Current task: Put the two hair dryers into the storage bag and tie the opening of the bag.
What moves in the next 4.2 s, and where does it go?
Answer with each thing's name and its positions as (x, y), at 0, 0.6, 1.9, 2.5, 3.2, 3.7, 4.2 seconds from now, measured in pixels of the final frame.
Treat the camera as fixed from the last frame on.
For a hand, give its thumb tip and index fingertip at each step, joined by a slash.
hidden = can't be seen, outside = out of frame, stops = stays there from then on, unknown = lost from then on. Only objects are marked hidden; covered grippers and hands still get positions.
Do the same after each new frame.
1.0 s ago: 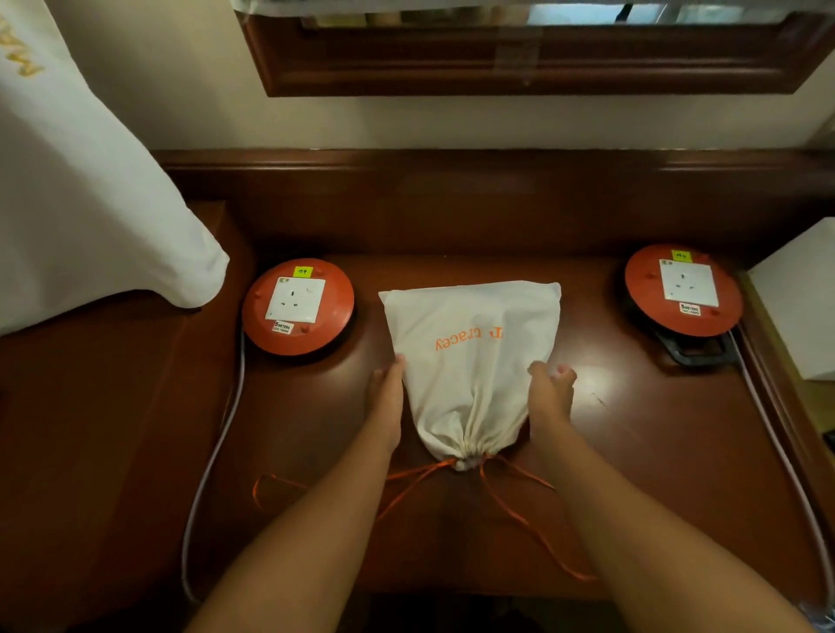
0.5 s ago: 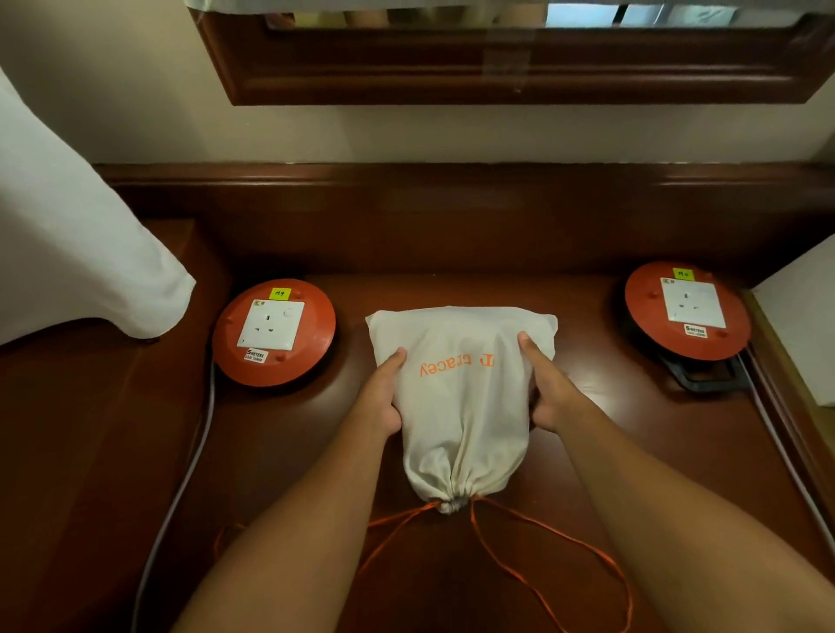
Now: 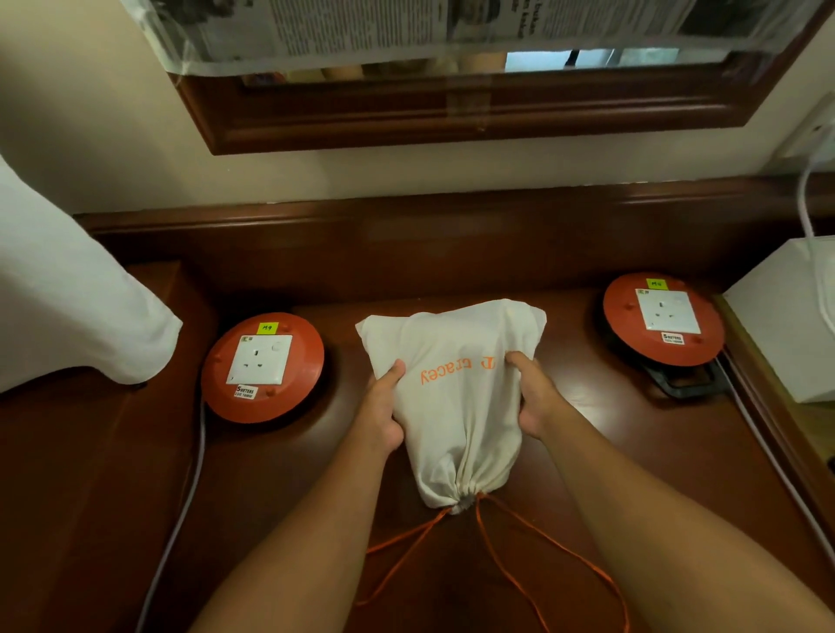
white drawstring bag with orange cords: (457, 393) (458, 349) (457, 351) (457, 349) (453, 361) (452, 366) (455, 353)
left hand: (408, 362)/(409, 362) (414, 318)/(408, 318) (435, 311)/(412, 293) (433, 327)/(411, 298) (404, 510)/(402, 506) (424, 342)/(441, 335) (421, 283)/(438, 277)
right hand: (499, 349)/(502, 349) (503, 289)/(497, 300) (497, 301)/(532, 284) (486, 313)/(509, 299) (471, 512)/(469, 526) (492, 303)/(481, 316) (478, 277)/(478, 268)

